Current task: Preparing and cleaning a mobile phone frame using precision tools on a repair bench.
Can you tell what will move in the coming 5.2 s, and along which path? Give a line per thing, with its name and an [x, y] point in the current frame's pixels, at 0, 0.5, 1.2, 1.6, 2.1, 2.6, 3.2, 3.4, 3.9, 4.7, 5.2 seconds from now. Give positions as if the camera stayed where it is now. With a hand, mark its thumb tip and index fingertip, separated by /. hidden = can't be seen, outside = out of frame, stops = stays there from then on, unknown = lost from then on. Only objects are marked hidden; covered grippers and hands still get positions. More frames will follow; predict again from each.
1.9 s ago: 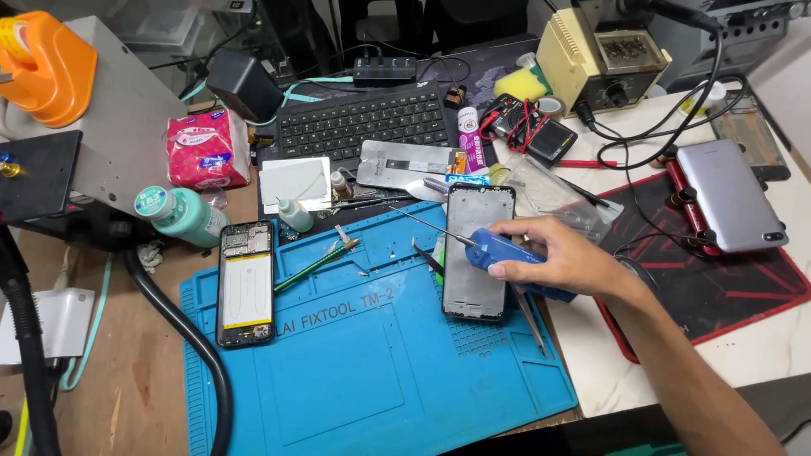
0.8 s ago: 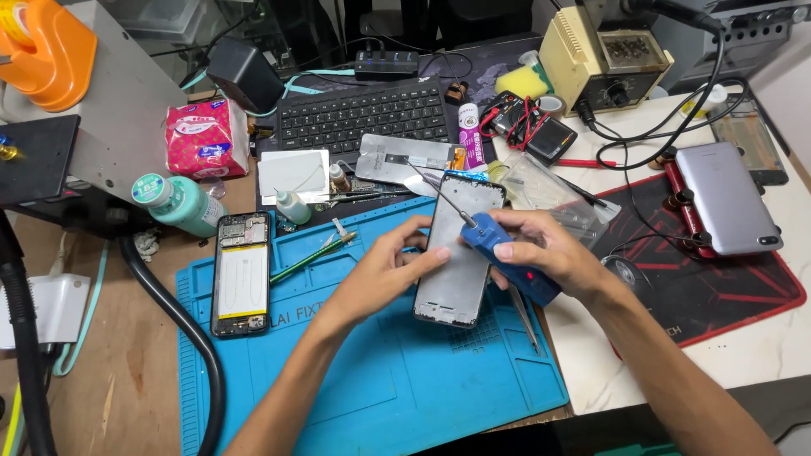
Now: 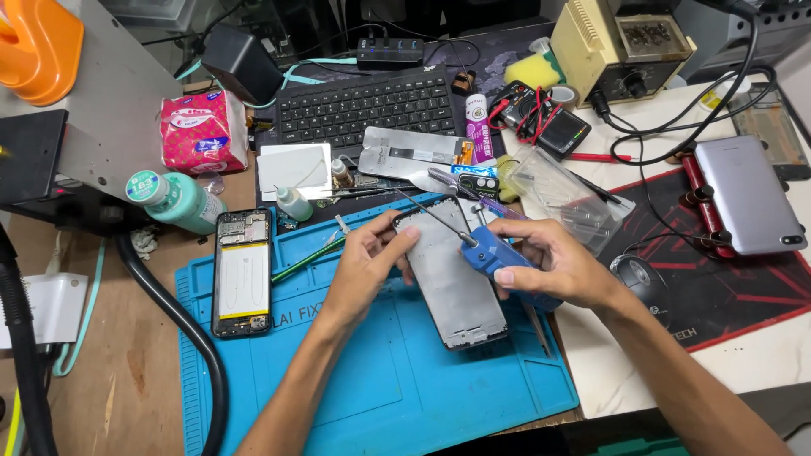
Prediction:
grey phone frame with black rim: [451, 272] [427, 200] [444, 199] [428, 268] [342, 215] [358, 215] [363, 219] [362, 217] [360, 217] [364, 220] [356, 216]
blue rotary glue-removal tool: [509, 267] [513, 246] [495, 247] [497, 273] [506, 236] [507, 234] [495, 252] [493, 255] [493, 253] [494, 250] [491, 257]
left hand: [398, 220]/[421, 218] [412, 246]/[397, 214] [421, 253]/[416, 213] [389, 228]/[458, 243] [308, 203]/[373, 199] [331, 214]/[366, 188] [353, 214]/[378, 189] [351, 212]/[375, 186] [347, 211]/[374, 183] [350, 213]/[372, 188] [339, 211]/[361, 183]
right hand: [498, 276]/[474, 249] [502, 247]/[483, 212] [484, 255]/[474, 216] [487, 292]/[464, 249] [484, 257]/[481, 210] [486, 253]/[488, 207] [478, 268]/[475, 227] [477, 273]/[473, 231] [477, 269]/[473, 229] [478, 270]/[475, 227] [475, 279]/[470, 238]

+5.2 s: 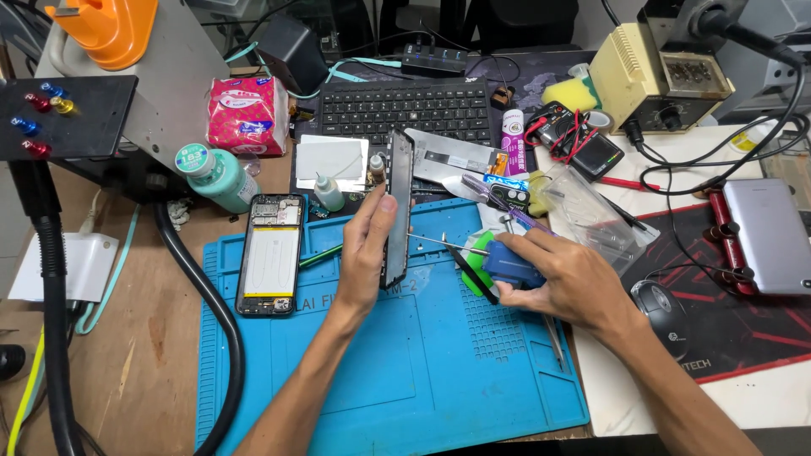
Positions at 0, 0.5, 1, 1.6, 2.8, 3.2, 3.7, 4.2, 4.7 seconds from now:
grey phone frame with black rim: [397, 208] [391, 205] [413, 218] [421, 223] [387, 207] [361, 196] [365, 197] [351, 191] [348, 196]
blue rotary glue-removal tool: [517, 263] [535, 249] [531, 250] [529, 246] [510, 270] [522, 258] [515, 264] [520, 254] [525, 247]
left hand: [385, 200]/[403, 177] [365, 204]/[400, 175] [409, 216]/[415, 183] [430, 224]/[422, 181] [387, 201]/[391, 167] [337, 203]/[357, 165] [343, 203]/[360, 161] [323, 189]/[352, 157] [397, 218]/[384, 160]
right hand: [499, 284]/[498, 243] [511, 268]/[516, 222] [508, 270]/[515, 226] [504, 267]/[512, 222] [495, 286]/[493, 245] [504, 276]/[504, 231] [497, 285]/[498, 243] [498, 272]/[500, 228] [501, 263]/[511, 215]

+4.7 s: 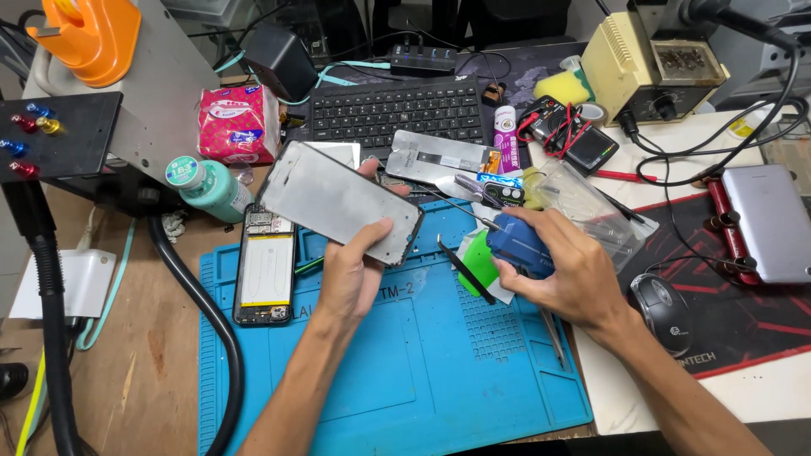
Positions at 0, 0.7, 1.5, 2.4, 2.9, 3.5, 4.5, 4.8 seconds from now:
grey phone frame with black rim: [340, 203] [348, 251] [360, 260] [368, 265] [364, 265] [365, 264] [356, 264] [356, 266]
blue rotary glue-removal tool: [522, 246] [522, 291] [523, 291] [523, 291] [522, 291] [523, 291] [513, 299] [513, 299]
left hand: [390, 222]/[375, 164] [407, 224]/[398, 193] [416, 225]/[382, 202] [419, 227]/[387, 209] [420, 226]/[386, 208] [423, 225]/[388, 209] [405, 225]/[365, 211] [413, 226]/[371, 216]
right hand: [499, 263]/[507, 214] [493, 281]/[491, 275] [492, 281]/[490, 271] [494, 281]/[490, 268] [494, 282]/[492, 269] [496, 282]/[492, 269] [483, 286]/[482, 276] [480, 284]/[479, 275]

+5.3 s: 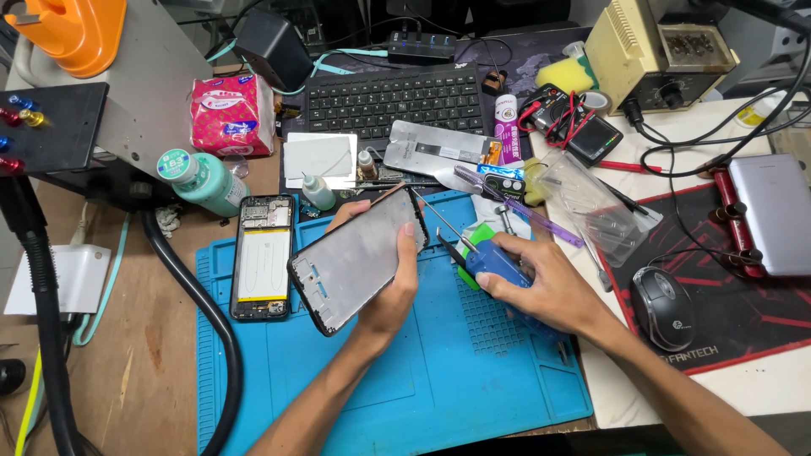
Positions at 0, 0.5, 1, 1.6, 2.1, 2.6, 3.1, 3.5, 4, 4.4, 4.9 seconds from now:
grey phone frame with black rim: [357, 260] [335, 229] [334, 234] [336, 229] [337, 229] [338, 228] [341, 214] [324, 186] [373, 194] [381, 192] [375, 191]
blue rotary glue-removal tool: [513, 286] [519, 275] [521, 276] [522, 276] [521, 274] [522, 273] [517, 263] [522, 248] [513, 257] [507, 261] [503, 271]
left hand: [401, 223]/[361, 205] [392, 232]/[409, 226] [410, 233]/[406, 221] [420, 237]/[408, 221] [417, 241]/[411, 227] [418, 243]/[413, 229] [401, 223]/[391, 186] [382, 208]/[376, 165] [343, 199]/[411, 204] [353, 210]/[410, 217] [351, 205]/[405, 213]
right hand: [479, 274]/[475, 257] [491, 273]/[492, 258] [495, 276]/[494, 257] [494, 279]/[494, 259] [494, 281]/[492, 259] [496, 283]/[493, 259] [493, 280]/[489, 250] [501, 267]/[503, 226] [493, 276]/[494, 234] [488, 279]/[492, 239] [483, 291]/[490, 251]

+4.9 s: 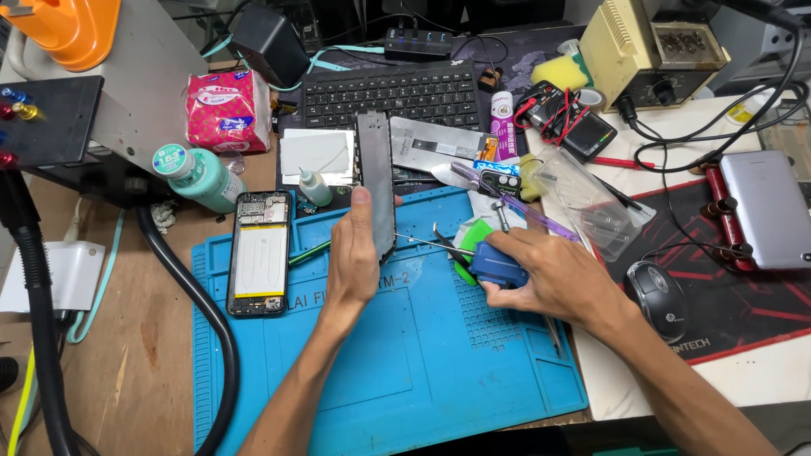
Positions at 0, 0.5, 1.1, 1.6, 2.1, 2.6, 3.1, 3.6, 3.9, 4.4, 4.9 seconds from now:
grey phone frame with black rim: [376, 186] [376, 187] [369, 185] [395, 192] [408, 202] [407, 202] [400, 201] [410, 210] stops
blue rotary glue-removal tool: [503, 267] [503, 271] [505, 269] [513, 252] [525, 239] [525, 234] [531, 223] [533, 224] [529, 225] [528, 225] [546, 247]
left hand: [354, 199]/[406, 209] [353, 199]/[404, 210] [343, 194]/[402, 206] [367, 203]/[419, 218] [384, 204]/[432, 235] [383, 203]/[437, 235] [369, 198]/[437, 220] [390, 206]/[454, 252] [395, 207]/[455, 255] [397, 207]/[464, 236] [395, 204]/[462, 236]
right hand: [483, 287]/[490, 248] [484, 291]/[490, 254] [486, 290]/[490, 251] [491, 272]/[501, 233] [495, 258]/[511, 217] [498, 247]/[517, 209] [502, 235]/[526, 198] [509, 235]/[533, 196] [506, 237]/[532, 199] [504, 236]/[533, 200] [485, 244]/[495, 209]

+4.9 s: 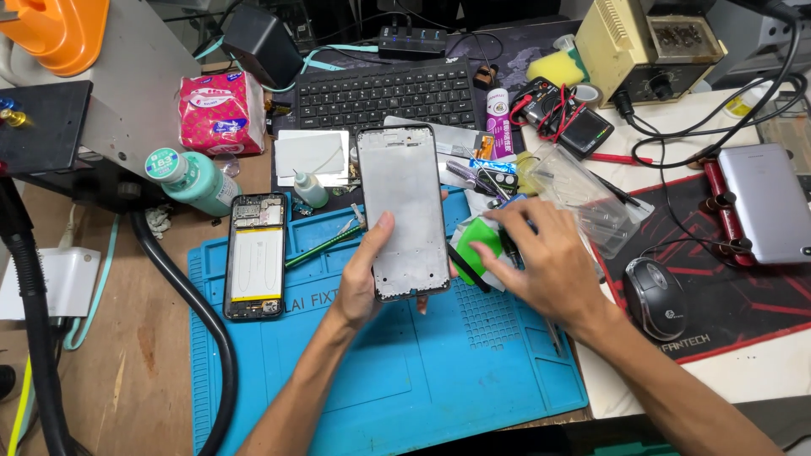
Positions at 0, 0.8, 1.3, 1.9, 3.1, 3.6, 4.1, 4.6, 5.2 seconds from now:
grey phone frame with black rim: [404, 212] [370, 210] [398, 240] [399, 241] [399, 246] [401, 245] [392, 240] [391, 242] [403, 251]
black curved tweezers: [464, 266] [468, 264] [465, 236] [450, 233] [445, 238] [442, 236] [443, 237] [437, 237] [450, 235]
left hand: [388, 204]/[457, 234] [411, 230]/[412, 193] [405, 220]/[422, 206] [402, 225]/[381, 166] [403, 233]/[375, 177] [403, 237]/[380, 182] [392, 224]/[369, 168] [390, 226]/[366, 166] [402, 234]/[385, 175]
right hand: [482, 242]/[491, 207] [464, 266]/[457, 249] [468, 224]/[465, 226] [437, 218]/[434, 221] [432, 227]/[433, 234] [431, 220]/[431, 227] [429, 228]/[432, 235] [430, 226]/[432, 234] [433, 224]/[437, 230]

